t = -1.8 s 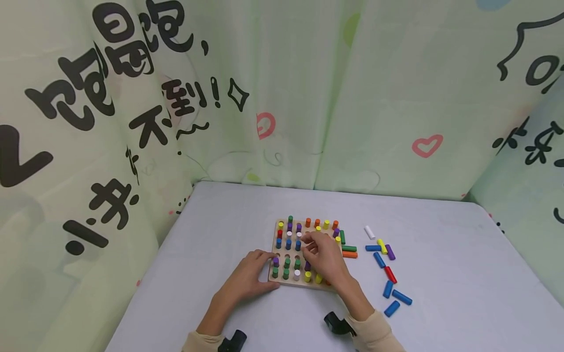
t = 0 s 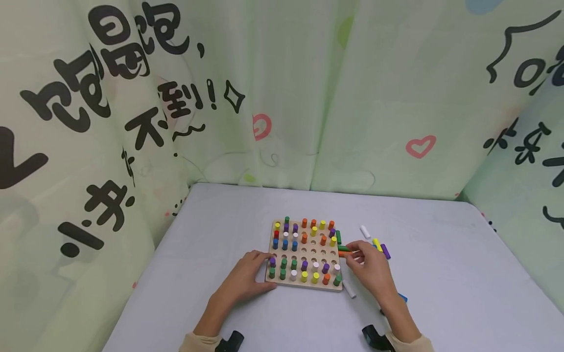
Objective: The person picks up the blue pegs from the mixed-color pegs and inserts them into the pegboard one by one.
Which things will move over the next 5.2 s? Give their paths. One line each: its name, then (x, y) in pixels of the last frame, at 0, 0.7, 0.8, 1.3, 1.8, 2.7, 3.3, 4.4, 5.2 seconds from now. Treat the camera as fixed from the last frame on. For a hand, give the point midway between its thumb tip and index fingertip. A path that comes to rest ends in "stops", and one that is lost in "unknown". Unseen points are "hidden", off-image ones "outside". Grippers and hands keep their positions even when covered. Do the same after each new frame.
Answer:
blue peg: hidden hidden hidden (374, 259) (375, 258) (375, 259) (370, 256) (351, 256) (333, 252)
right hand: (352, 251) (368, 256) (369, 256) (377, 258) (380, 259) (382, 258) (376, 257) (357, 255) (340, 252)

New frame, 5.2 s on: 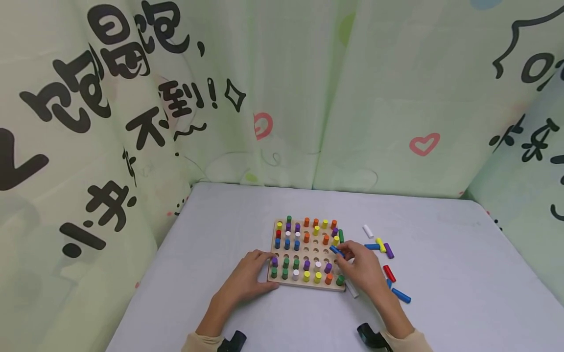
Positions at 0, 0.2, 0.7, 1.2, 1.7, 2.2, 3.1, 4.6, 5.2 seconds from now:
blue peg: (336, 251) (332, 250) (324, 248) (317, 249) (310, 250) stops
right hand: (343, 251) (339, 250) (332, 248) (326, 248) (318, 246) (315, 243) (330, 245) (367, 238) (377, 243)

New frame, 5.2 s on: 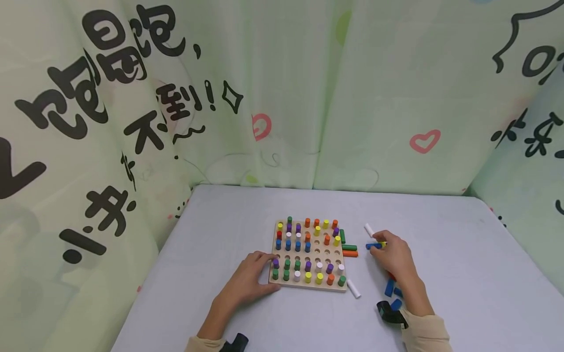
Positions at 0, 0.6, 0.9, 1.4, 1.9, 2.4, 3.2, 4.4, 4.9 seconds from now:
blue peg: (374, 246) (373, 249) (373, 249) (372, 245) (367, 242) (357, 241) (347, 239) (323, 249) (318, 250)
right hand: (378, 242) (378, 248) (378, 249) (376, 246) (371, 243) (362, 241) (353, 240) (330, 249) (326, 244)

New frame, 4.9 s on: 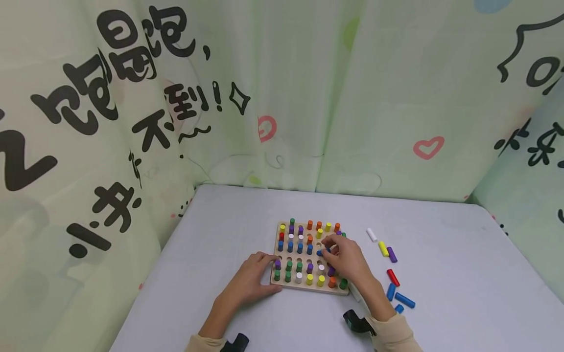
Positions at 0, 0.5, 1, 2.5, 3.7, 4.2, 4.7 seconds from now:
right hand: (329, 247) (327, 245) (330, 251) (352, 264) (381, 276) (393, 281) (405, 286)

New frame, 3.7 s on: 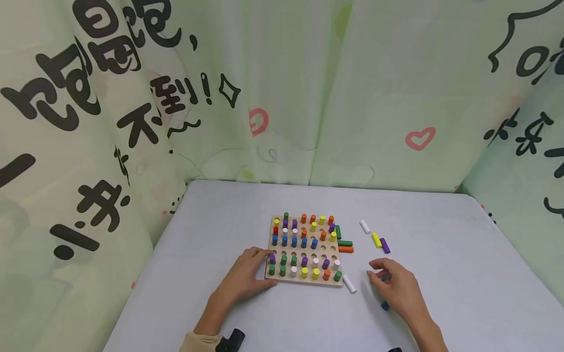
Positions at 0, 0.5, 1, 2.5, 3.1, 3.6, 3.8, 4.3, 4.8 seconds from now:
blue peg: hidden hidden hidden (401, 288) (394, 275) (385, 267) (381, 263) (374, 259) (367, 255)
right hand: (374, 268) (386, 272) (398, 276) (402, 283) (395, 271) (386, 263) (383, 260) (376, 257) (370, 252)

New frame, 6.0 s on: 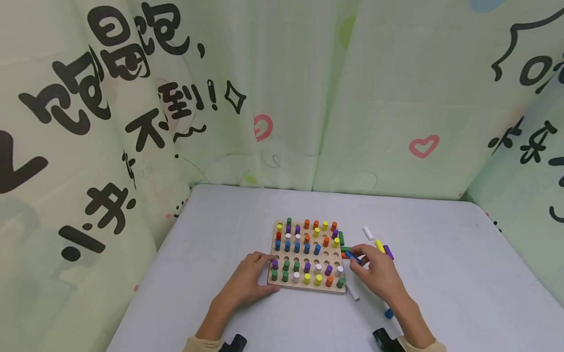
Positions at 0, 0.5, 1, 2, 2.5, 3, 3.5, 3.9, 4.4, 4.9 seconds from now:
blue peg: (353, 258) (342, 256) (338, 253) (331, 253) (327, 250) stops
right hand: (355, 254) (349, 254) (345, 252) (337, 250) (336, 248) (339, 251) (346, 254) (358, 259) (372, 265) (381, 273)

